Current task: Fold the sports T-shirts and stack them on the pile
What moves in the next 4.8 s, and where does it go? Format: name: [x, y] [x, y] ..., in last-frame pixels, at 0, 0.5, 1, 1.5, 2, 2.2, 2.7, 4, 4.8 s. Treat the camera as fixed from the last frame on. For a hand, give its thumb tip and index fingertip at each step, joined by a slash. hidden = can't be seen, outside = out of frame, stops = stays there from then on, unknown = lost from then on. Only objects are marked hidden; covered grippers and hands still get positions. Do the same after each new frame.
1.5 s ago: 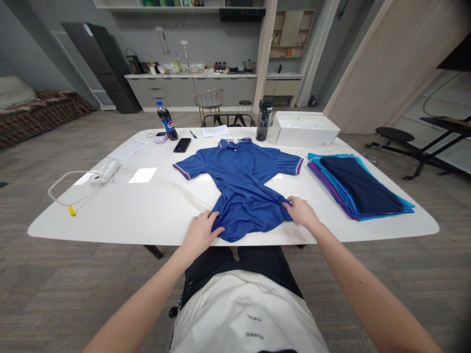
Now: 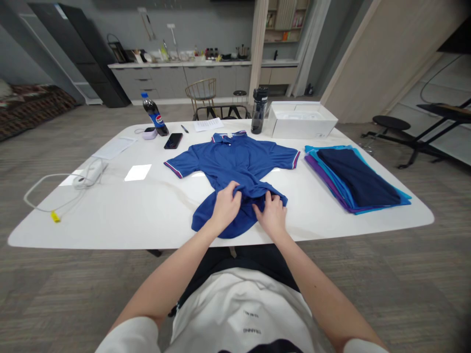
blue polo shirt with striped trim: [235, 175] [227, 178] [231, 188] [234, 189] [234, 188] [235, 188] [232, 185] [239, 182] [241, 170]
left hand: [236, 192]/[240, 189] [141, 208]/[139, 204] [171, 251]/[178, 244] [182, 257]/[189, 247] [188, 156]/[186, 155] [178, 155]/[172, 156] [173, 151]/[169, 152] [250, 140]/[249, 136] [251, 126]/[251, 126]
right hand: [257, 204]/[265, 191] [311, 197]/[311, 185] [310, 233]/[304, 226] [310, 250]/[305, 248] [269, 155]/[269, 154] [282, 147]/[283, 146] [280, 144]/[281, 143] [287, 146]/[289, 146] [255, 106]/[260, 115]

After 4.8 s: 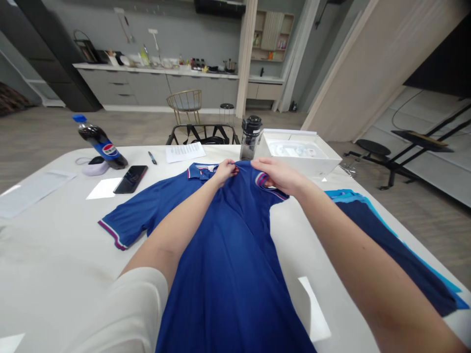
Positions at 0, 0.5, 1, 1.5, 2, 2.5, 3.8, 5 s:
blue polo shirt with striped trim: [224, 243] [198, 251] [197, 247] [195, 250] [197, 274] [192, 309] [185, 289] [191, 255]
left hand: [239, 165]/[239, 164] [184, 192]/[181, 191] [179, 193]/[181, 187] [177, 194]/[182, 183] [208, 244]/[217, 237] [224, 267]/[227, 264] [175, 247]/[184, 235] [135, 201]/[126, 198]
right hand: [246, 161]/[253, 170] [222, 177]/[218, 169] [232, 173]/[230, 173] [224, 170]/[222, 164] [229, 281]/[233, 268] outside [222, 326]/[232, 321] [215, 171]/[213, 168]

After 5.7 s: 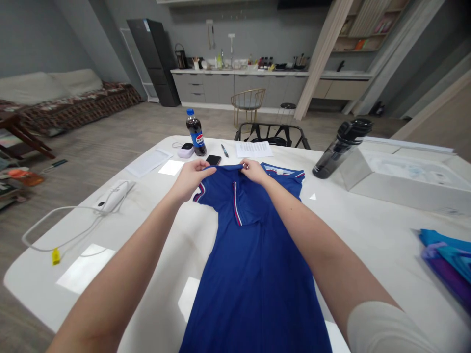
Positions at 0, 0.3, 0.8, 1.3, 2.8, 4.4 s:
blue polo shirt with striped trim: [256, 250] [267, 251] [265, 250] [269, 253] [278, 331] [291, 350]
left hand: [219, 168]/[210, 169] [298, 172]/[295, 171] [265, 179]/[263, 178] [267, 178]/[270, 172] outside outside
right hand: [242, 170]/[239, 167] [287, 169]/[285, 167] [296, 203]/[299, 205] [298, 186]/[298, 184] [260, 293]/[253, 291] outside

